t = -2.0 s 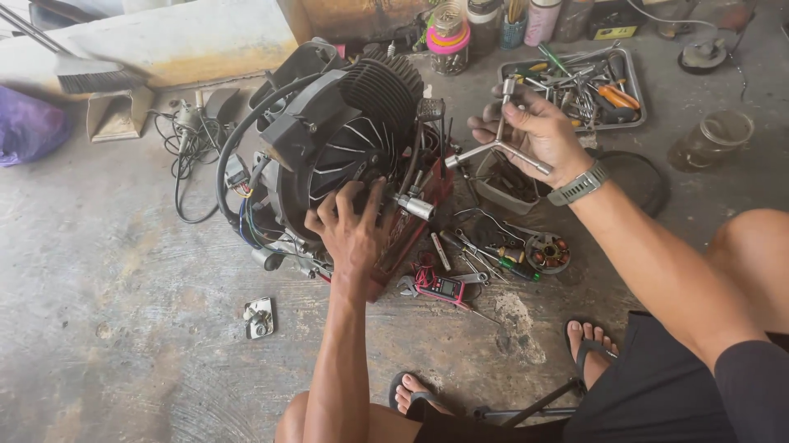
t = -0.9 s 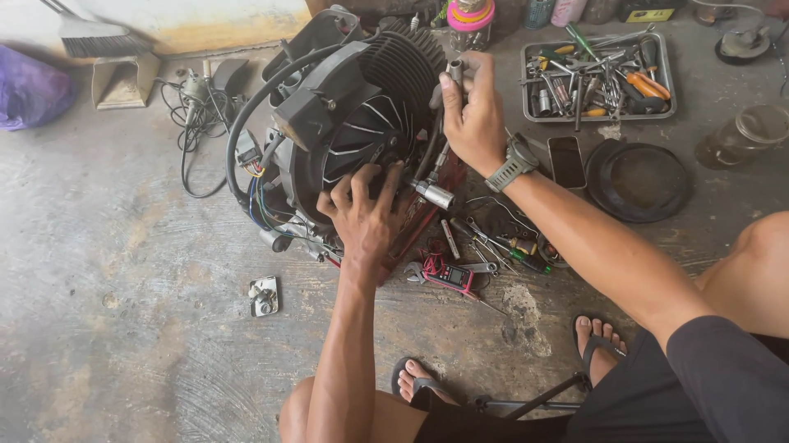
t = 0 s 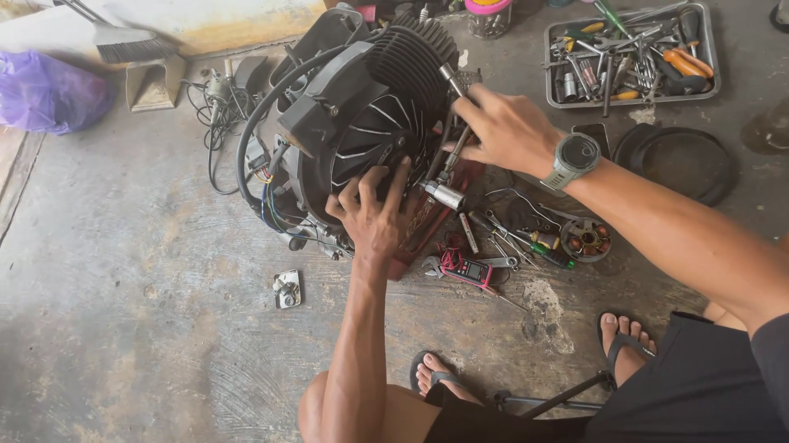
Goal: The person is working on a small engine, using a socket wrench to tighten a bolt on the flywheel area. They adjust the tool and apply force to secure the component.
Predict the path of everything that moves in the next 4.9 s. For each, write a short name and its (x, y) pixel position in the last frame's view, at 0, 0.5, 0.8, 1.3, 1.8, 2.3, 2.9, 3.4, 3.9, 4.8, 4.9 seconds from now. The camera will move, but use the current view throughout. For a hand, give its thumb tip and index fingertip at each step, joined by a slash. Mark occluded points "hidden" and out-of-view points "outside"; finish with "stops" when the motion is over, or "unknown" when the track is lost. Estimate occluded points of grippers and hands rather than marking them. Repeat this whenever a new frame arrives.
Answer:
Y-shaped three-way socket wrench: (470, 113) (468, 118) (470, 146) (449, 217) (429, 246) (422, 247) (420, 246) (417, 252) (438, 252) (422, 252) (418, 251)
left hand: (414, 187)/(408, 163) (400, 182)/(401, 164) (400, 179)/(402, 163) (400, 177)/(402, 161) (401, 176)/(401, 161) (400, 178)/(403, 161) (403, 190)/(399, 167) (395, 196)/(396, 174) stops
right hand: (447, 155)/(462, 115) (452, 162)/(458, 138) (451, 175)/(460, 158) (436, 221)/(435, 220) (418, 233)/(413, 234) (423, 238)/(412, 239) (421, 238)/(416, 233) (421, 264)/(408, 253) (444, 258)/(432, 255) (427, 260)/(417, 256) (423, 256)/(413, 252)

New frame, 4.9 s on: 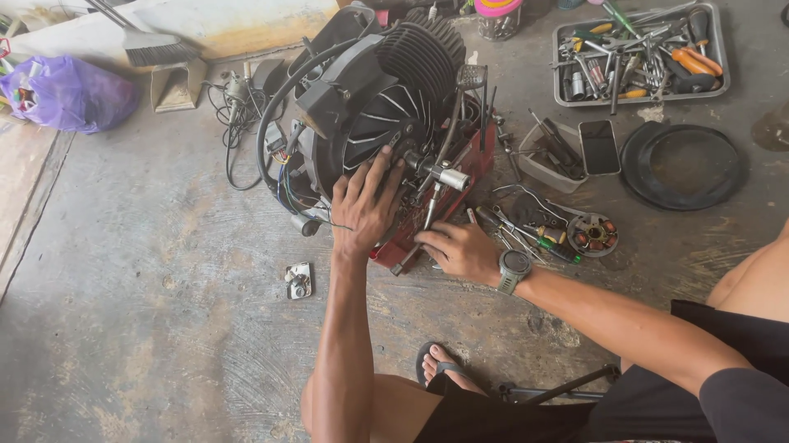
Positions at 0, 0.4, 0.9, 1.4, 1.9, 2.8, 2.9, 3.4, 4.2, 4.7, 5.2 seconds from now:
Y-shaped three-way socket wrench: (423, 240) (417, 236) (398, 234) (398, 232) (396, 230) (435, 105) (436, 103) (454, 94) (480, 145) (467, 193) (423, 230)
left hand: (401, 182)/(401, 162) (402, 185)/(401, 163) (401, 185)/(400, 164) (393, 184)/(386, 164) (369, 180)/(364, 157) (379, 173)/(363, 158) (377, 173)/(362, 158) (388, 176)/(361, 159) stops
right hand: (427, 245)/(418, 241) (416, 250)/(409, 236) (390, 250)/(389, 232) (387, 245)/(386, 229) (383, 241)/(382, 230) (436, 97)/(430, 114) (442, 99)/(439, 101) (445, 112)/(444, 85) (472, 155)/(479, 146) (456, 195)/(459, 190) (416, 225)/(421, 242)

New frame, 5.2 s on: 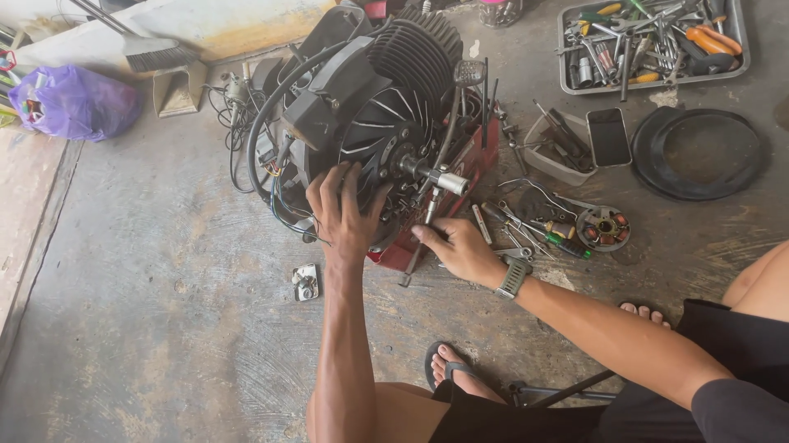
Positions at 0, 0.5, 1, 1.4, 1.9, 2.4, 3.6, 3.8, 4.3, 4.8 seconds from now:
Y-shaped three-way socket wrench: (425, 234) (399, 246) (392, 239) (392, 238) (385, 229) (420, 120) (479, 155) (479, 180) (470, 195) (468, 209)
right hand: (417, 230)/(423, 247) (401, 265)/(393, 243) (395, 253)/(401, 226) (399, 248)/(384, 230) (394, 228)/(385, 217) (419, 141)/(418, 135) (469, 144)/(466, 154) (467, 153)/(464, 164) (461, 166)/(460, 176) (457, 177)/(457, 180)

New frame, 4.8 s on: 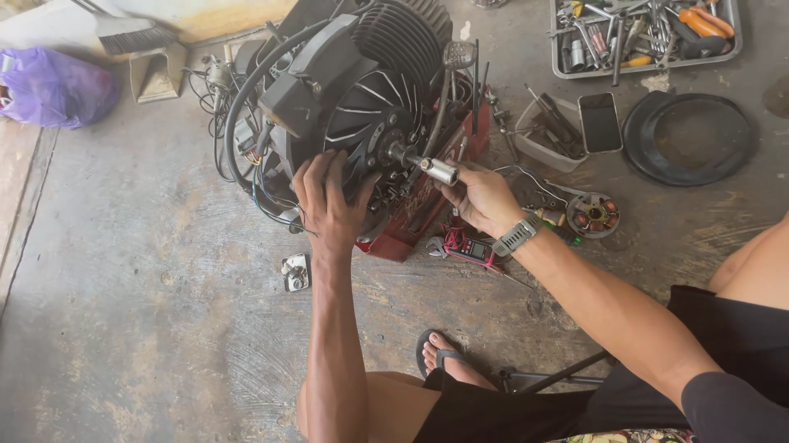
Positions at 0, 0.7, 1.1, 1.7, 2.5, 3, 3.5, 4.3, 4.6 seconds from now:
Y-shaped three-way socket wrench: (460, 194) (454, 194) (421, 216) (479, 222) (501, 208) hidden hidden hidden hidden
chrome socket wrench with sliding T-bar: (440, 170) (441, 166) (441, 163) (443, 166) (443, 166) (443, 166) (430, 163) stops
right hand: (448, 161)/(448, 165) (439, 180)/(446, 184) (422, 200)/(423, 216) (469, 197)/(476, 198) (515, 203)/(516, 198) (466, 151)/(456, 129) (431, 177)/(427, 171) (411, 186)/(430, 170) (416, 156)/(430, 159)

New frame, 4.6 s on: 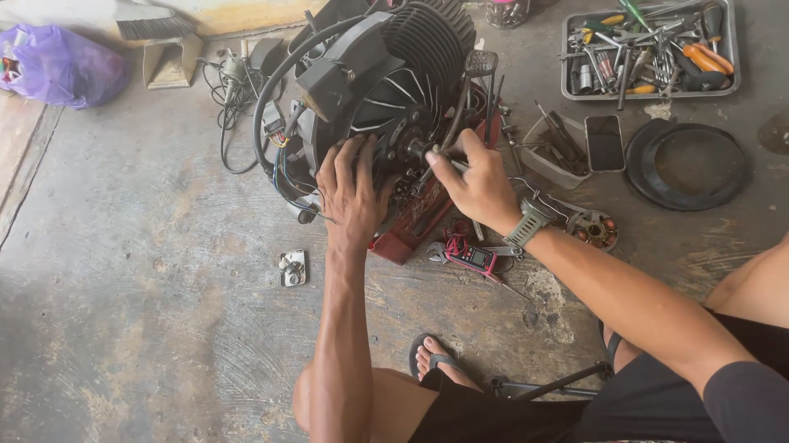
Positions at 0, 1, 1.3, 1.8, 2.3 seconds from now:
right hand: (435, 155)/(447, 160) (450, 162)/(442, 156) (432, 173)/(443, 157) (436, 165)/(444, 162) (452, 176)/(437, 170)

